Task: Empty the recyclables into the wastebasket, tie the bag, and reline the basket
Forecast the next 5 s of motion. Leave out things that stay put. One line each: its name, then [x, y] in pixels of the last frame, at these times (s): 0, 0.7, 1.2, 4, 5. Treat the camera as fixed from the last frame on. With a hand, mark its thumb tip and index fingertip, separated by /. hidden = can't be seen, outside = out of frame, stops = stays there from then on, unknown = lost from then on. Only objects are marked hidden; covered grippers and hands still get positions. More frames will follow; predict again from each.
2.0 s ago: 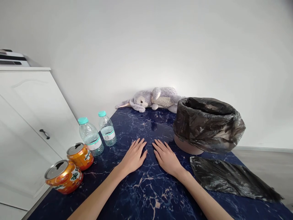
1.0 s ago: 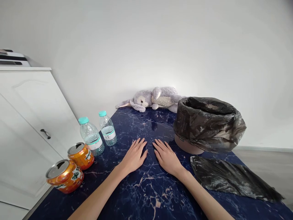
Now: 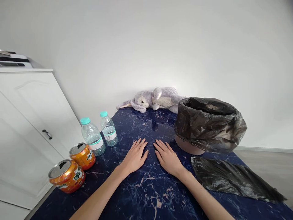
gray-brown plastic wastebasket: [198, 138] [198, 138] [198, 138] hidden [153, 160]
black bin liner bag: [210, 124] [210, 124] [210, 124] hidden [164, 147]
clear water bottle with teal cap: [109, 130] [109, 130] [109, 130] [101, 124] [126, 125]

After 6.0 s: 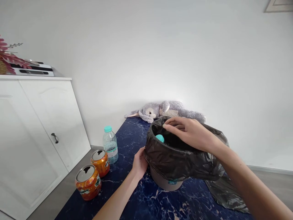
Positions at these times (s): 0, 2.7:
clear water bottle with teal cap: [110, 146] [148, 111]
right hand: [165, 126]/[164, 127] [165, 110]/[155, 91]

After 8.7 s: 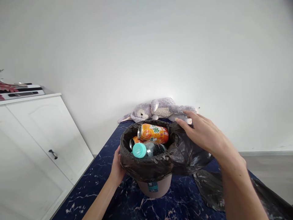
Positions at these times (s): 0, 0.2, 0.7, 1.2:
black bin liner bag: [163, 160] [161, 161] [155, 158] [154, 145]
right hand: [177, 118]/[181, 111] [173, 123]/[176, 119] [179, 111]/[179, 101] [206, 96]/[219, 92]

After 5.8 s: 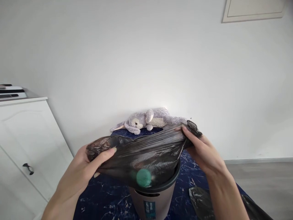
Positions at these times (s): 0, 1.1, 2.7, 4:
black bin liner bag: [146, 158] [150, 171] [160, 179] [156, 184]
left hand: [118, 147]/[117, 149] [97, 146]/[86, 145] [134, 169]/[144, 150] [138, 164]/[140, 195]
right hand: [182, 127]/[174, 127] [264, 153]/[255, 190] [253, 148]/[233, 194] unknown

